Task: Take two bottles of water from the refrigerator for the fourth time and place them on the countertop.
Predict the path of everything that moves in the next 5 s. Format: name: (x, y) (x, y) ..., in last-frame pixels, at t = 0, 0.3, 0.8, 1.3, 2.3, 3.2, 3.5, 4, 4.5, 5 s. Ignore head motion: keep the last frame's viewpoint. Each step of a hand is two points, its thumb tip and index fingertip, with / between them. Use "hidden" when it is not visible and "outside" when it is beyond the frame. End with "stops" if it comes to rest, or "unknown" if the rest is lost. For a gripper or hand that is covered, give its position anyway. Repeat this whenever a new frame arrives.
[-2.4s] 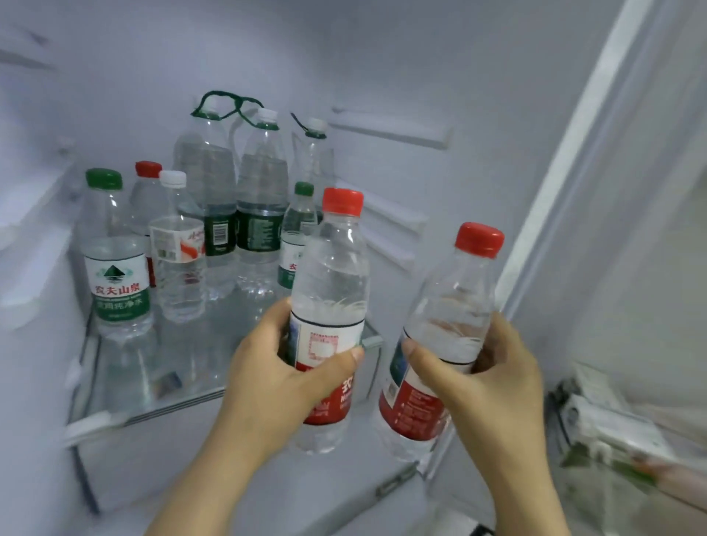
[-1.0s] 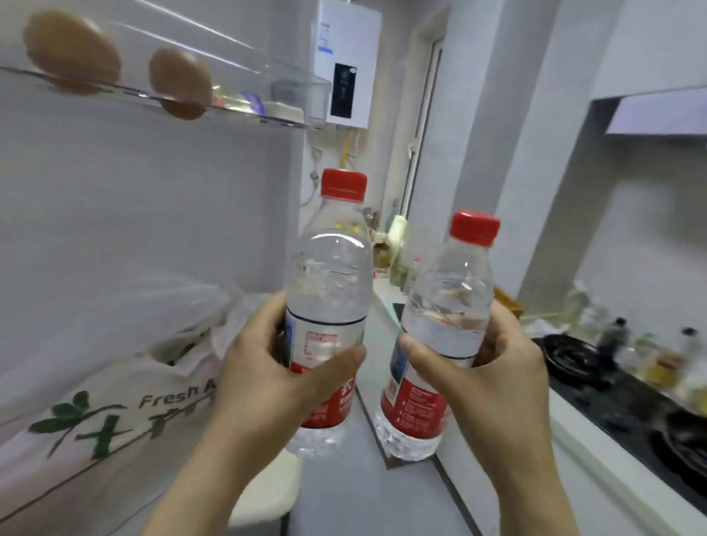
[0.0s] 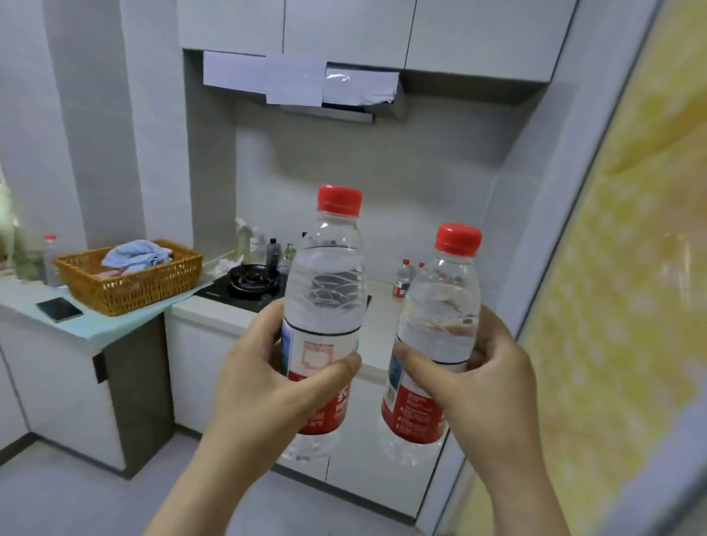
red-capped water bottle: (324, 326) (384, 337) (390, 288) (377, 258) (414, 238) (415, 238) (419, 246) (413, 256) (402, 273) (403, 283)
red-capped water bottle: (434, 343) (477, 350) (462, 311) (435, 278) (454, 254) (448, 251) (451, 257) (448, 267) (437, 282) (433, 291)
left hand: (356, 371)/(338, 322) (418, 379)/(400, 331) (413, 320)/(401, 281) (389, 280)/(384, 255) (421, 253)/(418, 235) (421, 248)/(417, 238) (423, 256)/(419, 245) (417, 265)/(413, 255) (404, 282)/(401, 273) (407, 290)/(401, 284)
right hand: (395, 355)/(428, 305) (446, 364)/(471, 319) (434, 315)/(459, 283) (413, 279)/(432, 257) (440, 253)/(454, 240) (437, 251)/(447, 242) (441, 255)/(450, 248) (437, 265)/(447, 258) (428, 280)/(436, 274) (425, 291)/(431, 283)

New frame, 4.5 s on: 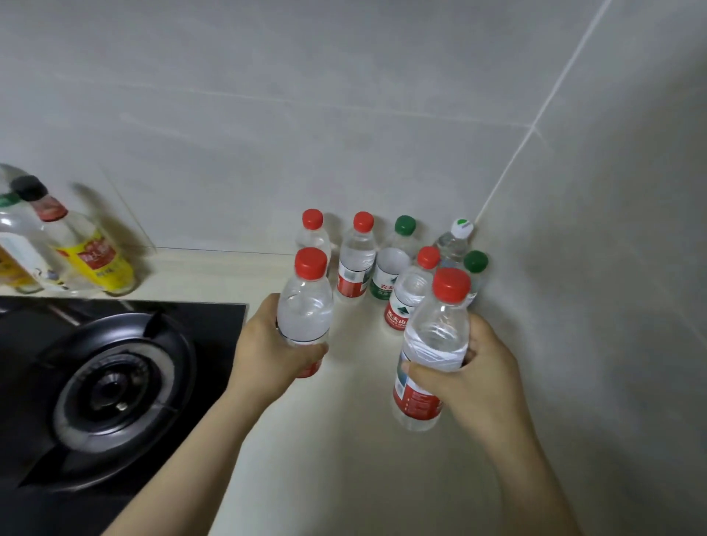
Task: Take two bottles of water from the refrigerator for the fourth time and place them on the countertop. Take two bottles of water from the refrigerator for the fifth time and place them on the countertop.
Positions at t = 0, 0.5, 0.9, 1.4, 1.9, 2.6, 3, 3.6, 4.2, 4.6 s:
red-capped water bottle: (305, 313) (318, 297) (315, 286) (318, 287) (318, 286) (318, 285) (314, 294) stops
red-capped water bottle: (433, 349) (409, 340) (399, 336) (369, 305) (357, 290) (357, 290) (355, 299) stops
left hand: (320, 347)/(303, 313) (333, 323)/(314, 298) (331, 309)/(310, 285) (331, 311)/(311, 292) (331, 309)/(311, 292) (335, 306)/(317, 292) (323, 320)/(293, 286) (262, 362)/(258, 307) (94, 419)/(67, 329) outside
right hand: (405, 369)/(429, 319) (393, 368)/(408, 326) (385, 365)/(402, 318) (357, 316)/(373, 294) (347, 302)/(366, 274) (353, 313)/(368, 281) (370, 335)/(376, 304) (361, 354)/(354, 303) (231, 359)/(203, 298) outside

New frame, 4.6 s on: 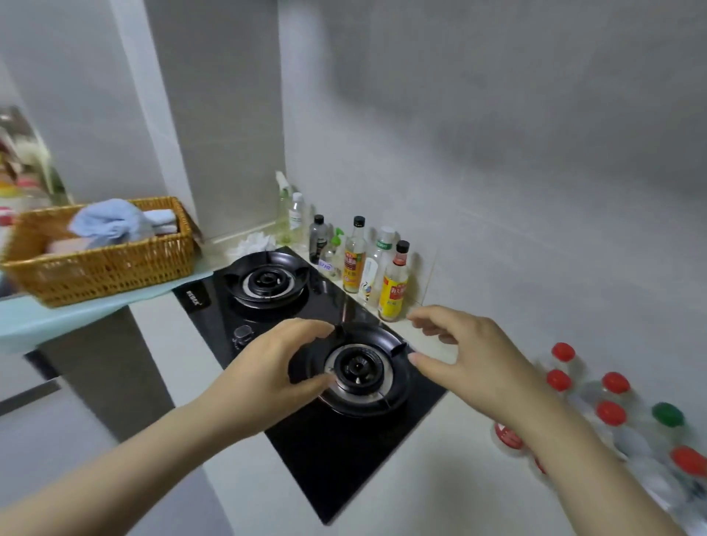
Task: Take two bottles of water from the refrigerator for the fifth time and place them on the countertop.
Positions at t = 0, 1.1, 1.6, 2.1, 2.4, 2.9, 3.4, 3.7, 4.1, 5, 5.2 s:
left hand: (336, 375)/(339, 325) outside unknown
right hand: (410, 357)/(402, 318) outside unknown

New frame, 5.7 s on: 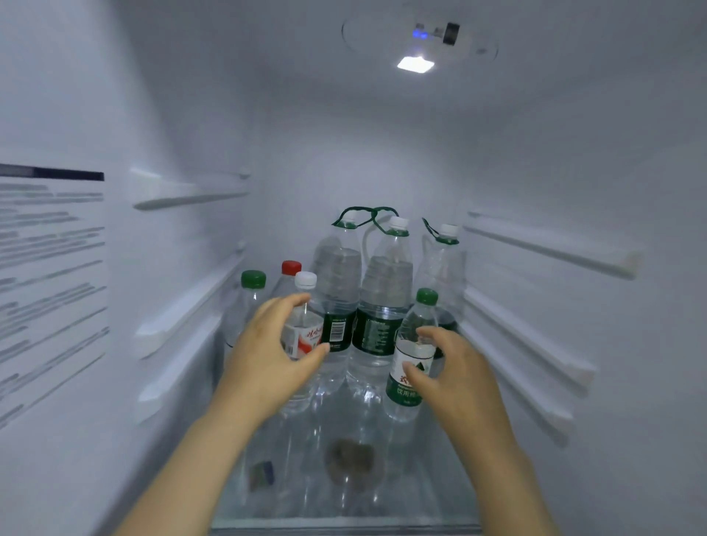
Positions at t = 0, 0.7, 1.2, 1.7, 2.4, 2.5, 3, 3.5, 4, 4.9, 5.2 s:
white-capped water bottle with red and white label: (300, 340) (300, 340) (316, 342) (328, 349) (355, 376) (370, 387) (499, 448) hidden hidden hidden hidden
green-capped water bottle: (413, 356) (413, 356) (415, 356) (405, 361) (462, 386) (481, 402) outside hidden hidden hidden hidden
left hand: (327, 348)/(315, 293) (338, 318)/(293, 265) (339, 348)/(321, 300) (344, 371)/(324, 335) (382, 393)/(359, 349) (397, 406)/(375, 362) (563, 520)/(525, 425) unknown
right hand: (406, 363)/(414, 324) (398, 328)/(433, 289) (392, 356)/(424, 316) (379, 387)/(401, 358) (422, 408)/(450, 384) (434, 420)/(467, 393) outside unknown

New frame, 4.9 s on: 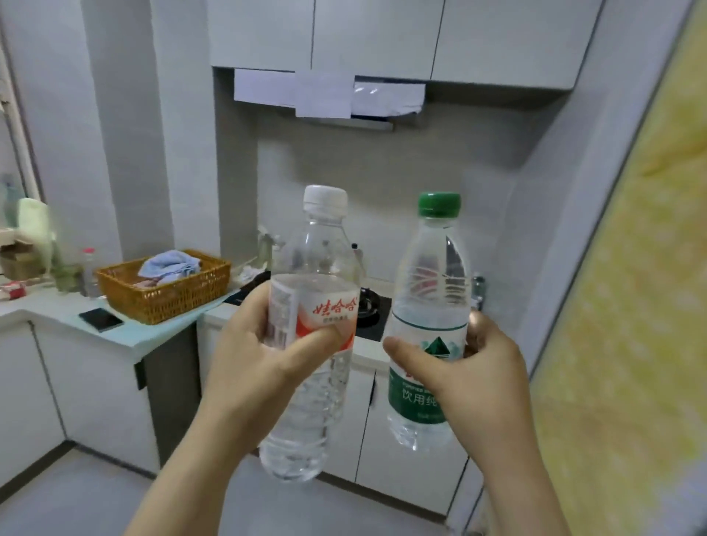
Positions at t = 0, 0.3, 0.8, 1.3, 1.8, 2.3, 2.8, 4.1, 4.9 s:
white-capped water bottle with red and white label: (310, 334) (421, 327) (490, 338) (429, 303) (417, 282) (452, 262) (461, 260) (452, 262) (445, 285)
green-capped water bottle: (428, 324) (553, 327) (611, 347) (494, 308) (463, 277) (493, 256) (496, 254) (476, 259) (469, 282)
left hand: (358, 338)/(338, 292) (468, 339)/(428, 291) (527, 358)/(485, 313) (446, 325)/(433, 295) (434, 303)/(423, 279) (462, 279)/(454, 262) (469, 274)/(462, 261) (457, 276)/(452, 265) (450, 297)/(444, 290)
right hand: (386, 348)/(427, 325) (480, 350)/(514, 320) (540, 374)/(569, 357) (469, 343)/(492, 331) (452, 314)/(471, 301) (477, 285)/(494, 276) (484, 283)/(497, 275) (468, 284)/(477, 280) (463, 308)/(473, 304)

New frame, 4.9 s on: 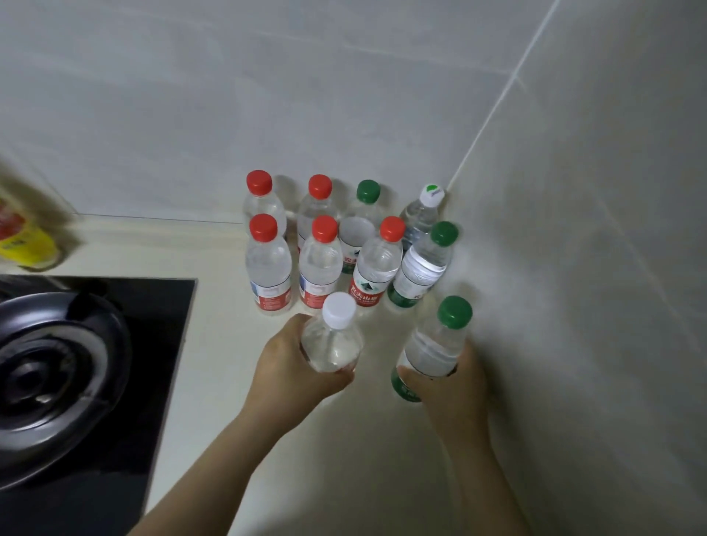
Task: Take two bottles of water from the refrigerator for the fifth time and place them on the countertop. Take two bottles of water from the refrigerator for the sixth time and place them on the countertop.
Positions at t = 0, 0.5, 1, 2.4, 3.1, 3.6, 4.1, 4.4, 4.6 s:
white-capped water bottle with red and white label: (331, 343) (325, 342) (329, 334) (380, 304) (361, 340) (361, 340) hidden hidden hidden
green-capped water bottle: (431, 351) (425, 318) (427, 307) (435, 313) (435, 313) (435, 313) hidden hidden hidden
left hand: (355, 368)/(330, 328) (344, 370)/(325, 331) (354, 361)/(328, 315) (387, 334)/(356, 293) (233, 405)/(225, 343) outside unknown
right hand: (397, 372)/(428, 351) (400, 331)/(433, 313) (398, 322)/(433, 304) (414, 382)/(427, 352) (331, 379)/(322, 322) (47, 476)/outside unknown

